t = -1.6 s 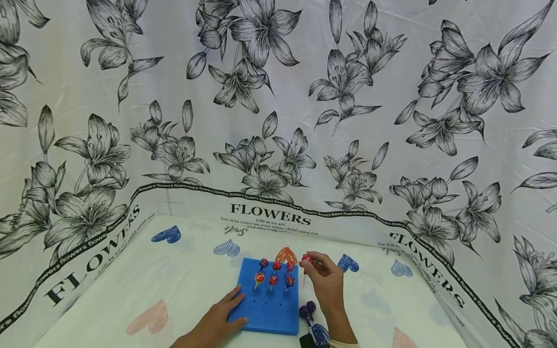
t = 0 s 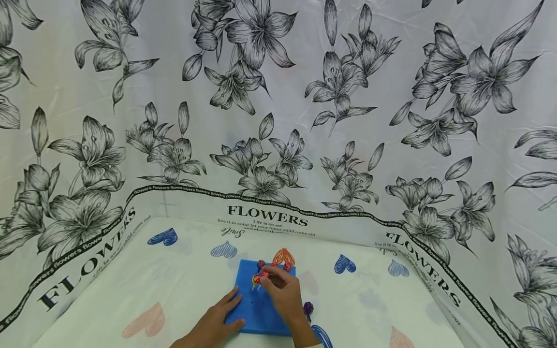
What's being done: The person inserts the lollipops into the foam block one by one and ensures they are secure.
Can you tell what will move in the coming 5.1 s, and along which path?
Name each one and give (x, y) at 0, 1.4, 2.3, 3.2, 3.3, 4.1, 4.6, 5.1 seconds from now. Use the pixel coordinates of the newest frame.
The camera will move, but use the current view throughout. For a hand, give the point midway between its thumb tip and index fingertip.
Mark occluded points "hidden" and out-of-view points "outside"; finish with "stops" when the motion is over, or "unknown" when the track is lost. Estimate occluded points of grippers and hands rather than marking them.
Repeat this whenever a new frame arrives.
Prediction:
red-wrapped lollipop: (264, 275) (257, 284) (259, 284) (256, 289) stops
right hand: (256, 274) (248, 282) (250, 282) (247, 288) (246, 289) (245, 290) (254, 280) (285, 258)

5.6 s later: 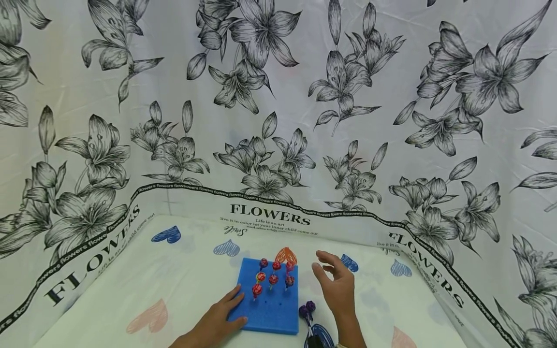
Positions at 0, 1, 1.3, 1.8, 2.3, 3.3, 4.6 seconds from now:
purple-wrapped lollipop: (311, 306) (310, 304) (310, 304) (314, 298) (319, 282) (295, 270) (277, 283)
right hand: (310, 260) (303, 293) (302, 302) (308, 295) (315, 277) (291, 269) (269, 283)

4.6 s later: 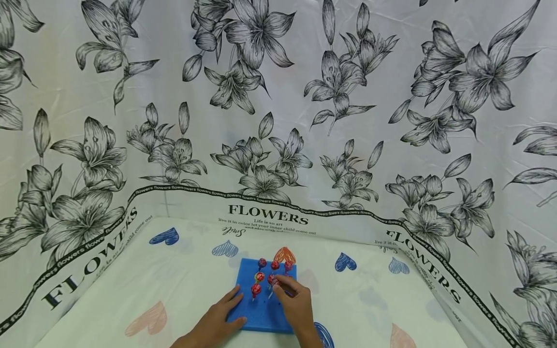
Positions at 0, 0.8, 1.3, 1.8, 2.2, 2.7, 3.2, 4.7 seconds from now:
purple-wrapped lollipop: (275, 282) (273, 284) (270, 285) (268, 290) stops
right hand: (268, 282) (266, 285) (262, 286) (260, 290) (261, 288) (278, 272) (308, 263) (298, 300)

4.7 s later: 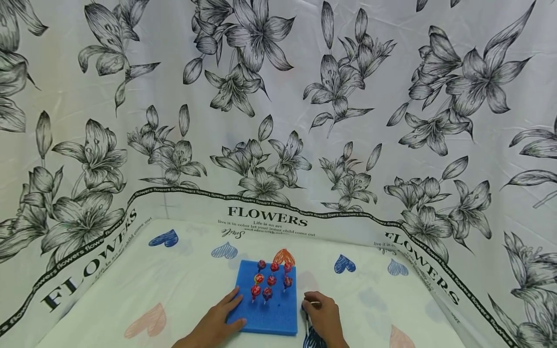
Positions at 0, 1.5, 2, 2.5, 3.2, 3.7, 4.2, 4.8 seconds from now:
purple-wrapped lollipop: (305, 305) (310, 269) (305, 266) (296, 270) (289, 279) (288, 286) stops
right hand: (298, 301) (304, 268) (299, 266) (290, 269) (281, 278) (280, 285) stops

